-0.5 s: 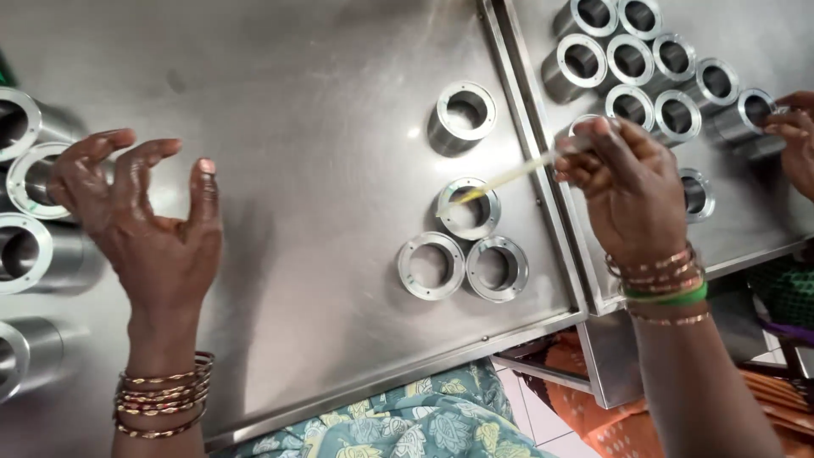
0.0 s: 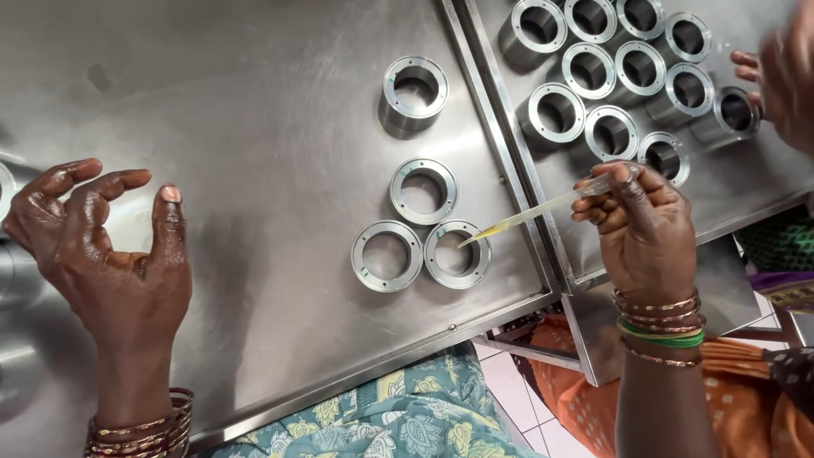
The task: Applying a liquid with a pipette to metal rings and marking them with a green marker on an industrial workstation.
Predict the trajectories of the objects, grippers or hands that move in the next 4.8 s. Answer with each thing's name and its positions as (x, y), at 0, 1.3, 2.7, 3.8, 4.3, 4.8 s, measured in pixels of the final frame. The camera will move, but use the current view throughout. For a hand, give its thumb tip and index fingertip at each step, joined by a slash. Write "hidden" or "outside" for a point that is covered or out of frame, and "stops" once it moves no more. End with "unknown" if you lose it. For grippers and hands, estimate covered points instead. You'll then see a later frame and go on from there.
clear plastic pipette: (547, 207) (577, 219) (551, 50) (441, 187) (473, 207) (567, 166)
metal ring: (413, 93) (413, 93) (413, 93) (364, 124) (366, 120) (355, 140)
left hand: (170, 220)/(151, 212) (171, 227)/(158, 219) (332, 207)/(294, 159) (333, 122)/(376, 116) (359, 124)/(380, 114) (452, 230)/(420, 152)
right hand: (630, 172)/(607, 170) (652, 185)/(633, 188) (648, 25)/(623, 29) (496, 150)/(481, 150) (534, 170)/(519, 162) (652, 143)/(632, 154)

